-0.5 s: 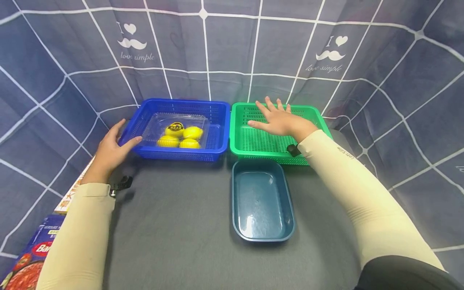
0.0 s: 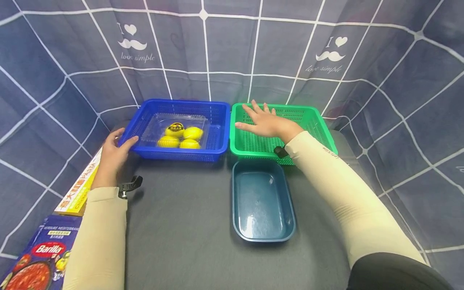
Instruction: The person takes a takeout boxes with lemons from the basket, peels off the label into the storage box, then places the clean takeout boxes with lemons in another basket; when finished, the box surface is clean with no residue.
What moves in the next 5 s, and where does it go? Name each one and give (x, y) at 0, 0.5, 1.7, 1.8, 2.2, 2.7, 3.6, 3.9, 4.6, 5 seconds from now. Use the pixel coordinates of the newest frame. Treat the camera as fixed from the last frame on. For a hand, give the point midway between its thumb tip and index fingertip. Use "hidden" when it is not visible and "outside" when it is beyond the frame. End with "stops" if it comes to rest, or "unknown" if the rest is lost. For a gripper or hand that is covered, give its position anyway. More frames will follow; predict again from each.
clear plastic takeout box with lemons: (175, 131) (175, 131) (175, 131) (175, 131) (174, 132) (174, 131) (174, 132) (174, 131) (175, 124) (176, 122)
round black and yellow label sticker: (175, 127) (175, 127) (175, 127) (175, 127) (175, 127) (175, 127) (175, 127) (175, 126) (178, 117) (180, 113)
right hand: (238, 112) (216, 114) (189, 121) (190, 122) (193, 124) (191, 125) (191, 126) (192, 124) (195, 117) (198, 113)

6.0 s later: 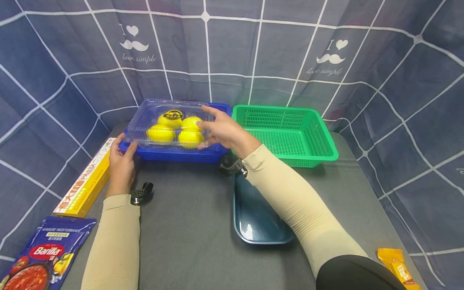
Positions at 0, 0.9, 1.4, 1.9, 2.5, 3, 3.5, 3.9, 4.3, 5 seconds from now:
clear plastic takeout box with lemons: (170, 123) (170, 130) (169, 135) (167, 145) (165, 153) (164, 160) (164, 170) (168, 177) (172, 183) (181, 188)
round black and yellow label sticker: (173, 115) (173, 122) (172, 127) (169, 134) (167, 143) (166, 149) (167, 159) (170, 166) (173, 172) (180, 179)
right hand: (195, 114) (197, 120) (198, 125) (196, 133) (195, 140) (195, 147) (197, 156) (199, 163) (202, 169) (209, 176)

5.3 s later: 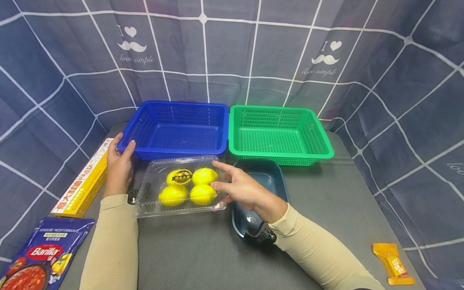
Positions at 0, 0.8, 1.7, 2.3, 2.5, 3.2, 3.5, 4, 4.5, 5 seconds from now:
left hand: (123, 137) (123, 137) (123, 137) (117, 132) (123, 130) (154, 175) (155, 181) stops

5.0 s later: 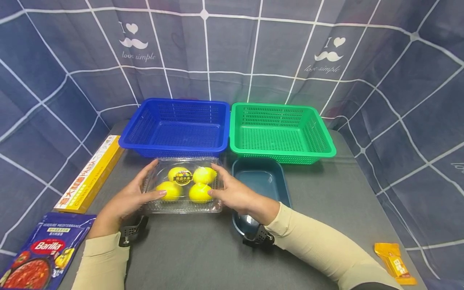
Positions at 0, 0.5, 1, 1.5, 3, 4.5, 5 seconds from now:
round black and yellow label sticker: (183, 177) (183, 177) (183, 177) (183, 177) (182, 178) (251, 175) (255, 194)
right hand: (207, 179) (213, 172) (203, 163) (183, 171) (183, 174) (254, 169) (257, 187)

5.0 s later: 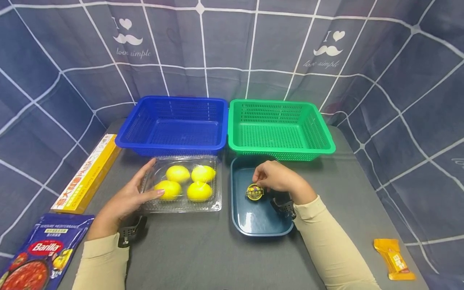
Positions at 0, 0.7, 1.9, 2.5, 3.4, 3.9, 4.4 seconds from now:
clear plastic takeout box with lemons: (181, 183) (181, 183) hidden (181, 183) (182, 185) (182, 180) (186, 164)
right hand: (256, 185) (264, 170) (308, 151) stops

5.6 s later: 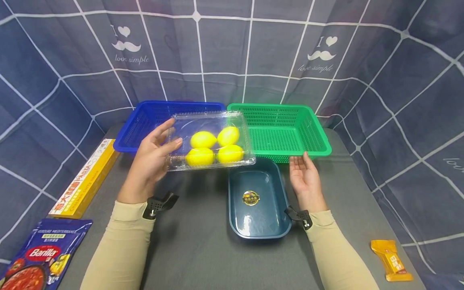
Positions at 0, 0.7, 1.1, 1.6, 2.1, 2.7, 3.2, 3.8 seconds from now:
clear plastic takeout box with lemons: (210, 140) (223, 128) (234, 123) (243, 121) (257, 118) (269, 122) (265, 124) (267, 131)
left hand: (175, 129) (192, 116) (203, 111) (215, 107) (228, 104) (243, 106) (243, 104) (247, 112)

